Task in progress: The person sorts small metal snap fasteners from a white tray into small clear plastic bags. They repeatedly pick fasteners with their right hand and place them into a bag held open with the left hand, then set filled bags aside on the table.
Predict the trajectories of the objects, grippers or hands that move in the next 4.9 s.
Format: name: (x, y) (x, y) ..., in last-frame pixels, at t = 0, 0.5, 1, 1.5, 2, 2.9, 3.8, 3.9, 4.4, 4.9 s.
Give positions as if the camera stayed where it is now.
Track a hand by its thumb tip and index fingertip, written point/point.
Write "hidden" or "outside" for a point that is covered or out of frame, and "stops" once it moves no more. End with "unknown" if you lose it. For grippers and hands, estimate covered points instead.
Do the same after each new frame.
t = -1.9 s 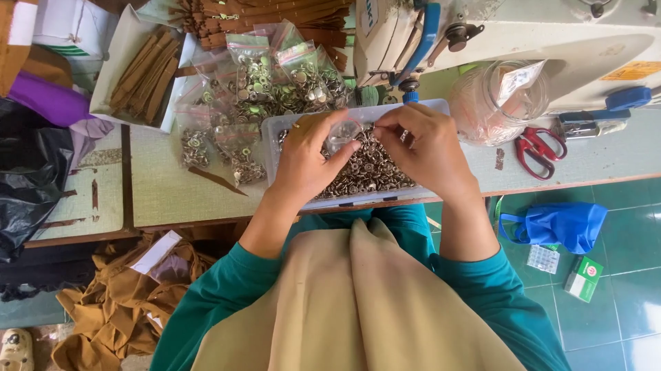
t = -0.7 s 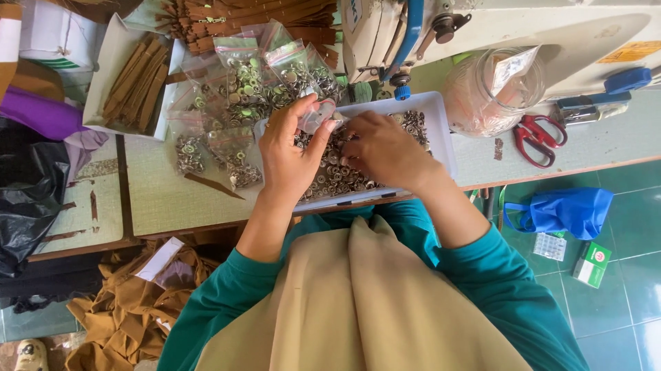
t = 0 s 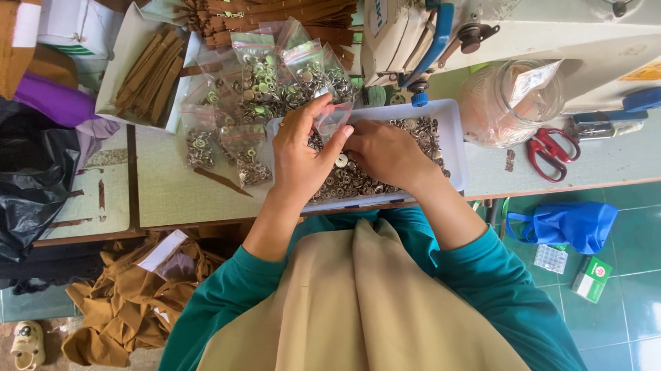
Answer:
small clear zip bag: (332, 121) (345, 134) (342, 128) (345, 128) (347, 131) (345, 131) (336, 126) (336, 126) (346, 134) (336, 125)
left hand: (350, 129)/(328, 95) (362, 142)/(351, 109) (358, 135)/(345, 105) (359, 138)/(346, 104) (361, 141)/(349, 105) (359, 141)/(348, 105) (353, 135)/(336, 106) (351, 134)/(335, 105) (362, 143)/(350, 110) (351, 132)/(336, 101)
right hand: (354, 148)/(351, 150) (364, 118)/(360, 118) (353, 164)/(351, 164) (380, 158)/(368, 160) (383, 151)/(378, 148) (385, 156)/(385, 148) (365, 137)/(362, 135) (362, 136)/(361, 135) (387, 143)/(382, 140) (369, 137)/(364, 135)

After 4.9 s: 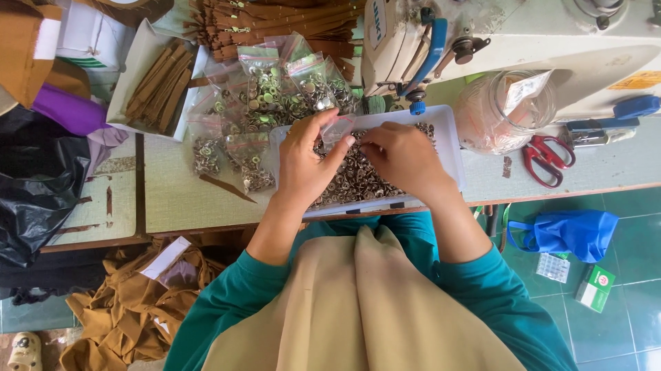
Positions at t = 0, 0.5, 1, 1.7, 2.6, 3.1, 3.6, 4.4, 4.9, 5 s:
small clear zip bag: (336, 132) (328, 129) (329, 130) (333, 131) (332, 133) (341, 140) (343, 141) (347, 144) (342, 139) (342, 139)
left hand: (349, 139)/(335, 110) (346, 135)/(328, 107) (347, 136)/(329, 107) (351, 137)/(334, 108) (348, 139)/(333, 110) (354, 145)/(343, 116) (357, 148)/(347, 118) (360, 153)/(351, 122) (355, 148)/(341, 118) (357, 151)/(343, 117)
right hand: (367, 144)/(363, 143) (365, 154)/(359, 154) (386, 148)/(374, 152) (379, 146)/(367, 145) (353, 168)/(351, 167) (393, 139)/(386, 137) (385, 148)/(378, 147) (383, 132)/(371, 128) (357, 159)/(357, 159) (359, 159)/(360, 160)

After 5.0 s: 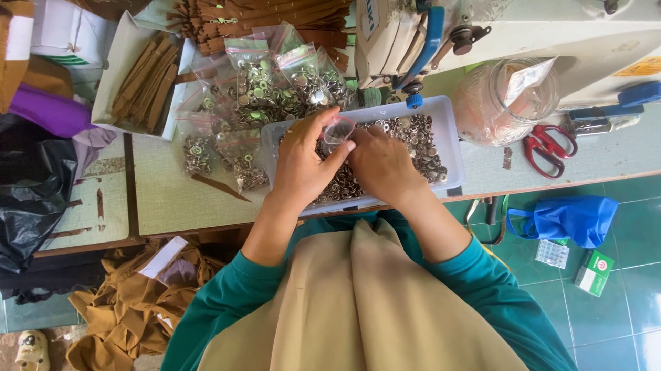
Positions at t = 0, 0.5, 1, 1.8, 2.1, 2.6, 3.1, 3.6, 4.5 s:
right hand: (356, 151)/(356, 152) (391, 139)/(385, 134) (430, 144)/(426, 146) (361, 142)/(351, 137) (415, 138)/(408, 138) (387, 152)/(379, 147) (383, 135)/(373, 135) (353, 155)/(347, 157) (393, 141)/(384, 138)

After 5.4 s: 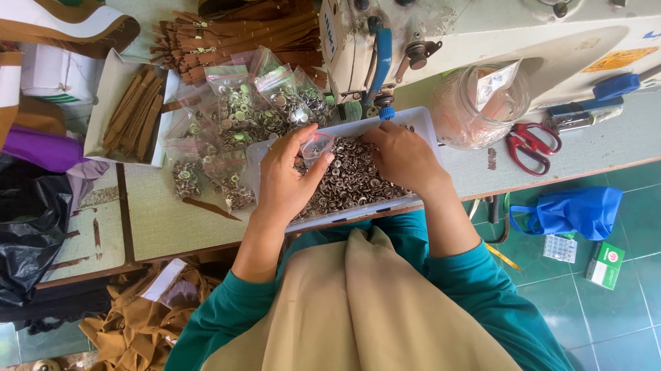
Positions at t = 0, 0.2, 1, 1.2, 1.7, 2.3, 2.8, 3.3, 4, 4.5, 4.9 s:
small clear zip bag: (316, 147) (317, 148) (329, 157) (325, 156) (322, 151) (329, 157) (327, 149) stops
left hand: (330, 155)/(315, 126) (331, 155)/(316, 125) (341, 169)/(331, 131) (338, 164)/(327, 131) (336, 160)/(320, 128) (343, 168)/(332, 132) (341, 159)/(326, 126) stops
right hand: (375, 150)/(367, 142) (368, 152)/(367, 148) (360, 154)/(348, 150) (348, 142)/(338, 140) (354, 156)/(352, 157) (353, 151)/(344, 148) (389, 183)/(413, 164) (357, 188)/(356, 159) (373, 172)/(366, 167) (359, 182)/(352, 174) (362, 188)/(355, 180)

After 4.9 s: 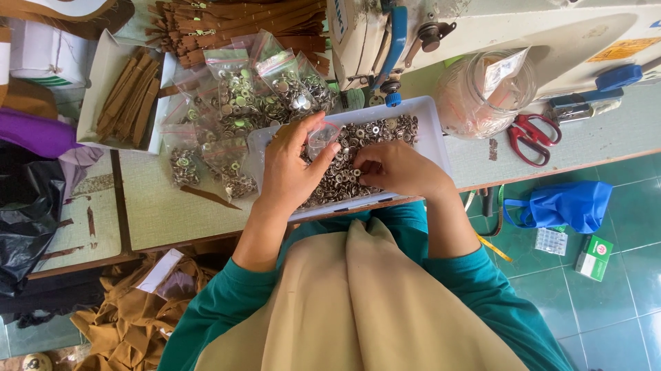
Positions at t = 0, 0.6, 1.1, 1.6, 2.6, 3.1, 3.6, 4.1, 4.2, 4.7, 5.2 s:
right hand: (361, 179)/(354, 170) (362, 179)/(357, 177) (361, 185)/(354, 177) (358, 185)/(355, 176) (359, 141)/(357, 138) (354, 155)/(349, 153) (366, 149)/(358, 145) (365, 146)/(358, 143) (359, 139)/(353, 137) (379, 152)/(371, 145) (372, 144)/(368, 141)

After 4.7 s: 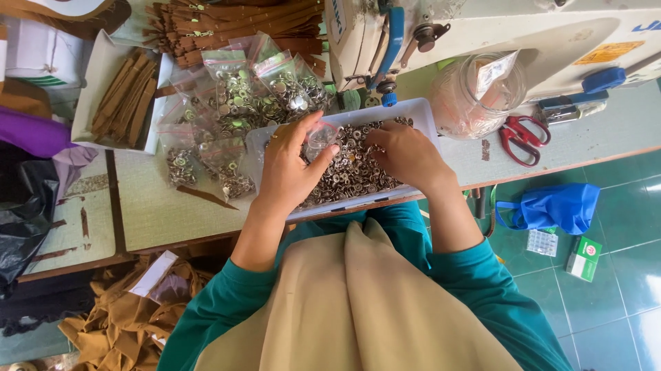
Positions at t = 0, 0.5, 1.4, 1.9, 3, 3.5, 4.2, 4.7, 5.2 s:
left hand: (336, 147)/(319, 113) (336, 150)/(321, 115) (332, 139)/(310, 105) (331, 139)/(309, 105) (328, 138)/(306, 104) (336, 144)/(321, 109) (339, 151)/(325, 116) (331, 142)/(310, 107) (338, 149)/(320, 111)
right hand: (375, 151)/(367, 145) (369, 142)/(365, 139) (406, 137)/(397, 130) (377, 155)/(373, 151) (341, 146)/(337, 138) (364, 150)/(361, 138) (342, 137)/(351, 131) (338, 169)/(344, 164) (349, 137)/(348, 124)

